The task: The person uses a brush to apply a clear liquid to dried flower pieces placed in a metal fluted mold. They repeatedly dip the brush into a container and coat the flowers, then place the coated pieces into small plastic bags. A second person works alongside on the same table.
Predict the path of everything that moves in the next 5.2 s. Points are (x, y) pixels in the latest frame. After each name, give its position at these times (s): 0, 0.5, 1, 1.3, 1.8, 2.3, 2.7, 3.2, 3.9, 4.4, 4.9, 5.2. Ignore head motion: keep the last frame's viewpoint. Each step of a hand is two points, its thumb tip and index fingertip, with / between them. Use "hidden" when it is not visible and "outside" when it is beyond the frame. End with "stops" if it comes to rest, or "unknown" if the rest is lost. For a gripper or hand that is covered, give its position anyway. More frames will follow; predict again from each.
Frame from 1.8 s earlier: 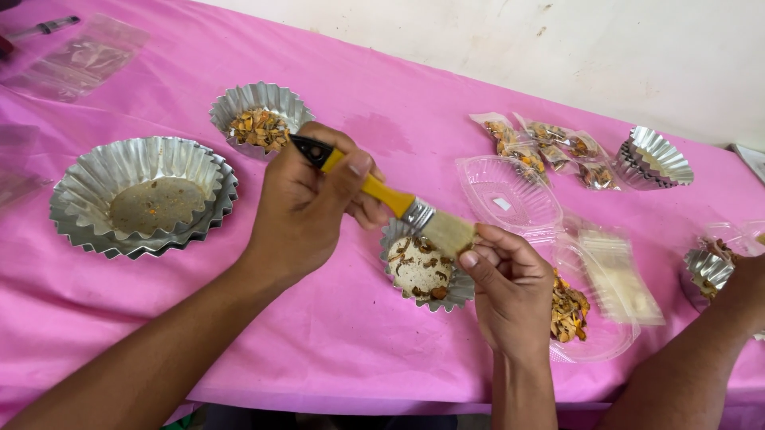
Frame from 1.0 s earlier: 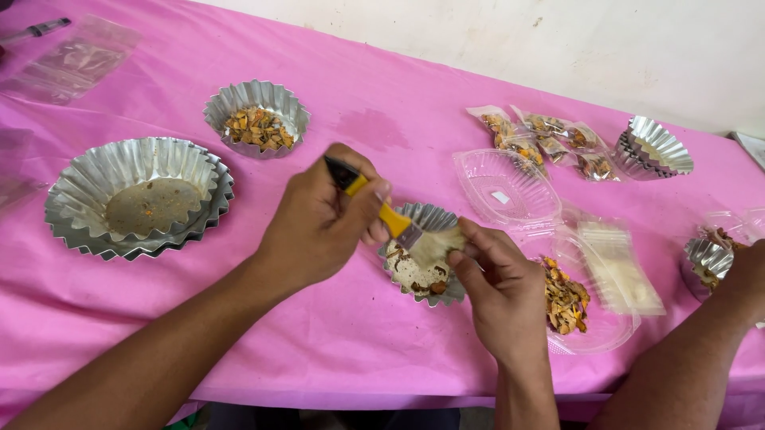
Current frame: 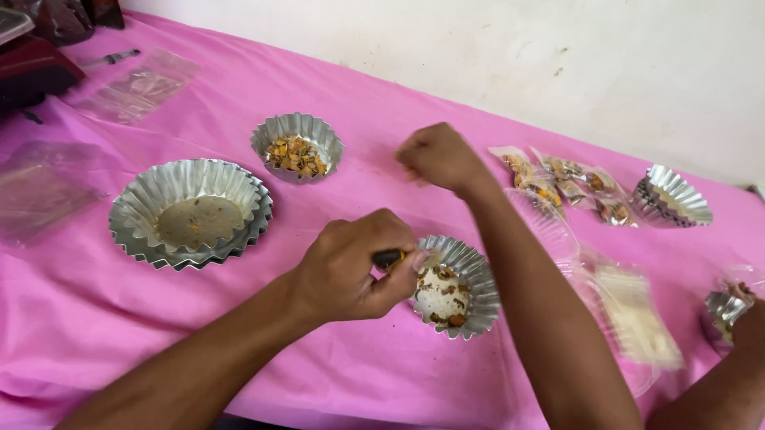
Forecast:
yellow-handled paintbrush: (404, 257) (417, 277) (402, 274) (408, 273) (412, 273) (415, 256) (414, 258) (415, 252) (406, 246) (390, 224) (369, 216) (373, 222)
small fluted metal mold filled with dried pieces: (296, 147) (303, 146) (564, 151) (655, 220) (642, 240) (652, 240) stops
thin orange dried piece: hidden hidden hidden hidden hidden hidden hidden (481, 243) (458, 267) (457, 256) stops
left hand: (420, 249)/(412, 256) (429, 275)/(420, 265) (414, 277)/(407, 264) (414, 276)/(408, 266) (415, 277)/(410, 267) (422, 263)/(415, 254) (419, 262)/(413, 254) (421, 254)/(414, 250) (400, 237)/(390, 231) (360, 192)/(361, 194) (334, 186)/(345, 192) (340, 188)/(343, 195)
right hand: (401, 154)/(401, 160) (339, 156)/(339, 168) (605, 181)/(590, 187) (683, 247)/(674, 252) (669, 255)/(676, 278) (468, 263)/(463, 276) (435, 270)/(423, 272) (477, 260)/(477, 270) (475, 262)/(473, 250) (465, 254)/(475, 239) (468, 243)/(468, 233) (476, 243)/(477, 242)

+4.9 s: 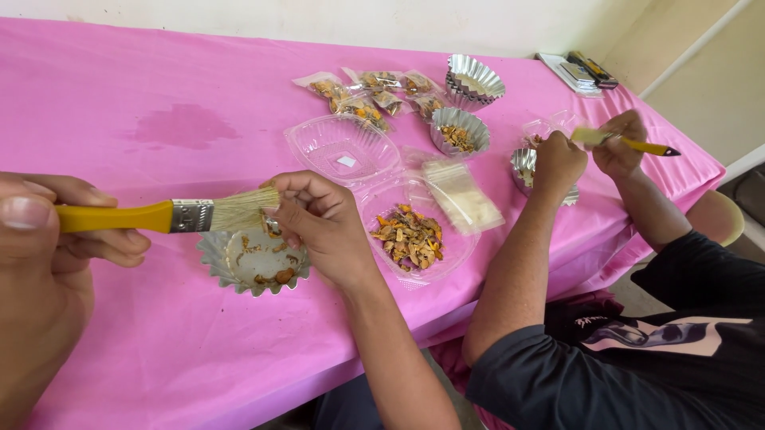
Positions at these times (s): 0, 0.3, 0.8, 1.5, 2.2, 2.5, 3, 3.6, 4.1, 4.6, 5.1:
yellow-handled paintbrush: (132, 217) (134, 224) (55, 170) (135, 201) (135, 218) (131, 210) (127, 203) (132, 202) (144, 219) (124, 202) (140, 227)
thin orange dried piece: (271, 220) (271, 221) (272, 222) (274, 228) (276, 241) (269, 239) (294, 193) (297, 206) (302, 192) (297, 188) hidden
left hand: (35, 200)/(79, 200) (39, 201)/(67, 206) (546, 143)/(539, 148) (40, 180)/(90, 182) (39, 193)/(97, 200) (18, 238)/(82, 195) (60, 191)/(71, 183) (71, 196)/(83, 181) (87, 187)/(102, 187) (52, 182)/(72, 181) (95, 183)/(104, 193)
right hand: (274, 202)/(269, 192) (279, 199)/(280, 198) (276, 196)/(272, 200) (278, 207)/(268, 198) (272, 220)/(269, 211) (267, 225)/(272, 216) (292, 207)/(287, 193) (303, 204)/(299, 194) (302, 206)/(296, 190) (299, 205)/(297, 179) (318, 208)/(318, 184)

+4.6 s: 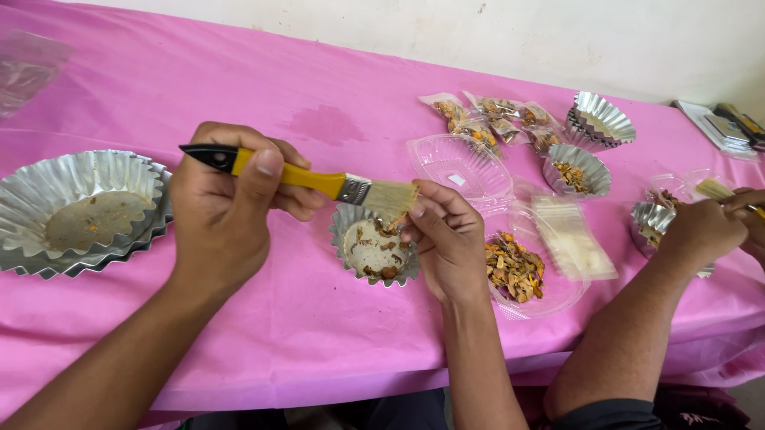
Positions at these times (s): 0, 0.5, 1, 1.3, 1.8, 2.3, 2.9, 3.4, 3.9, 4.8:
yellow-handled paintbrush: (305, 178) (305, 200) (295, 189) (306, 191) (298, 186) (305, 190) (301, 192) (311, 202) (307, 194) (316, 200)
left hand: (271, 153)/(273, 155) (288, 160)/(288, 168) (285, 163)/(281, 166) (298, 174)/(289, 169) (288, 166)/(280, 164) (285, 157)/(283, 162) (288, 169)/(282, 169) (307, 190)/(302, 186) (301, 184)/(294, 175) (302, 180)/(302, 177)
right hand: (413, 210)/(415, 186) (431, 215)/(436, 193) (446, 225)/(443, 225) (398, 218)/(398, 224) (395, 212)/(396, 221) (411, 206)/(406, 209) (515, 245)/(527, 265) (402, 232)/(416, 239) (407, 215)/(404, 230) (428, 227)/(433, 216)

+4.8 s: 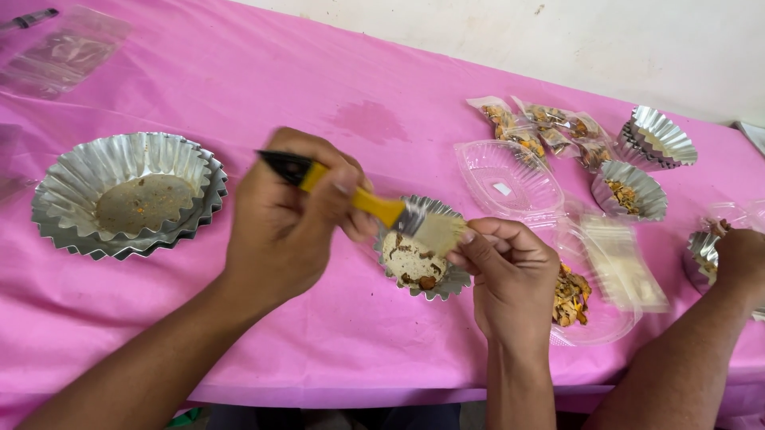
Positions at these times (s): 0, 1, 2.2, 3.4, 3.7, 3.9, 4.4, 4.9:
left hand: (354, 178)/(351, 175) (366, 191)/(357, 181) (349, 171)/(348, 171) (358, 174)/(351, 170) (373, 186)/(363, 180) (379, 192)/(367, 184) (372, 185)/(362, 181) (361, 172)/(350, 166)
right hand: (466, 234)/(473, 223) (451, 228)/(454, 242) (466, 221)/(461, 219) (542, 245)/(540, 239) (468, 233)/(461, 245) (460, 230)/(450, 230) (461, 226)/(456, 235) (453, 229)/(453, 224)

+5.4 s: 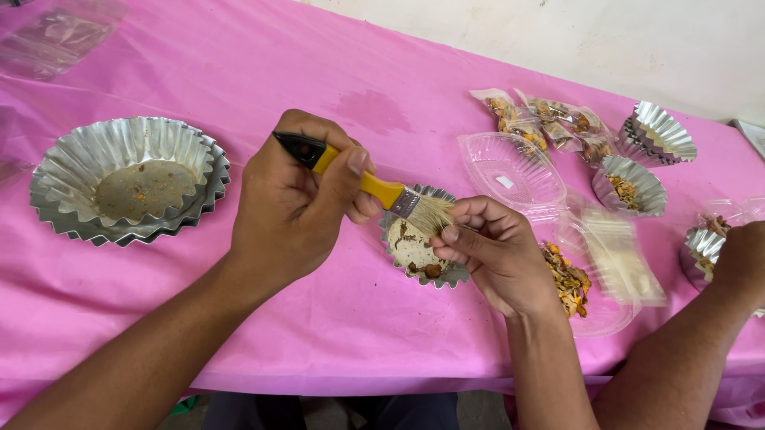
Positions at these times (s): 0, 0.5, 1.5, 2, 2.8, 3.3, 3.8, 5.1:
yellow-handled paintbrush: (368, 184) (369, 181) (386, 202) (383, 192) (380, 214) (380, 207) (382, 203) (393, 199)
round brown dried piece: (433, 270) (433, 270) (433, 270) (433, 270) (433, 270) (432, 274) (442, 239) (485, 254)
small dark dried piece: (443, 225) (451, 221) (458, 226) (463, 224) hidden hidden hidden hidden
left hand: (360, 157)/(351, 154) (359, 154)/(349, 151) (381, 173)/(371, 168) (374, 162)/(367, 160) (378, 207)/(369, 191) (383, 199)/(376, 195) (380, 193)/(365, 179) (376, 177)/(378, 178)
right hand: (448, 232)/(451, 215) (457, 229)/(454, 214) (464, 227)/(464, 224) (467, 233)/(470, 217) (478, 273)/(476, 267) (448, 277)/(461, 264) (443, 240)/(444, 251) (482, 261)/(490, 236)

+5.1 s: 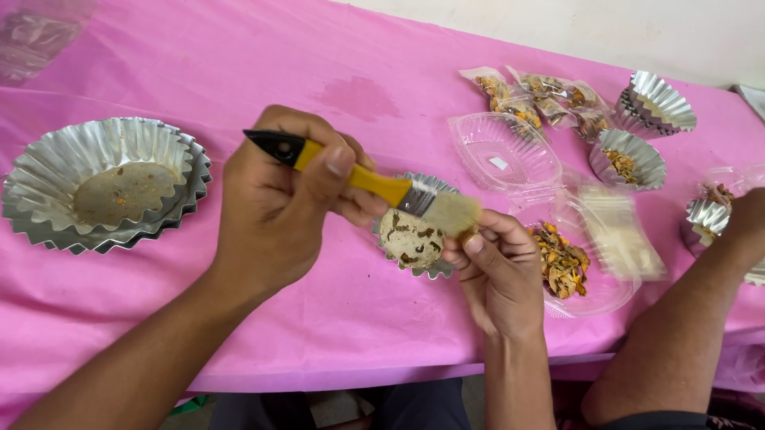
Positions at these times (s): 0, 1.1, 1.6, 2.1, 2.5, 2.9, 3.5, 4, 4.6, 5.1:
yellow-handled paintbrush: (368, 180) (383, 178) (363, 174) (352, 188) (366, 202) (363, 197) (359, 189) (374, 183) (368, 177) (362, 171)
small orange-brown dried piece: hidden hidden hidden hidden hidden hidden (448, 212) (454, 212) (545, 217) hidden
left hand: (349, 158)/(351, 160) (367, 152)/(364, 152) (362, 159)/(351, 151) (360, 190)/(351, 179) (379, 210)/(365, 201) (375, 205)/(362, 190) (357, 183)/(350, 170) (369, 169)/(361, 160) (368, 168)/(357, 157) (360, 160)/(349, 151)
right hand: (471, 242)/(478, 215) (461, 242)/(503, 194) (533, 239)/(557, 207) (427, 240)/(430, 258) (415, 262)/(417, 275) (431, 236)/(431, 247) (454, 219)/(462, 198) (454, 221)/(465, 200) (541, 224)/(552, 218) (445, 234)/(435, 227)

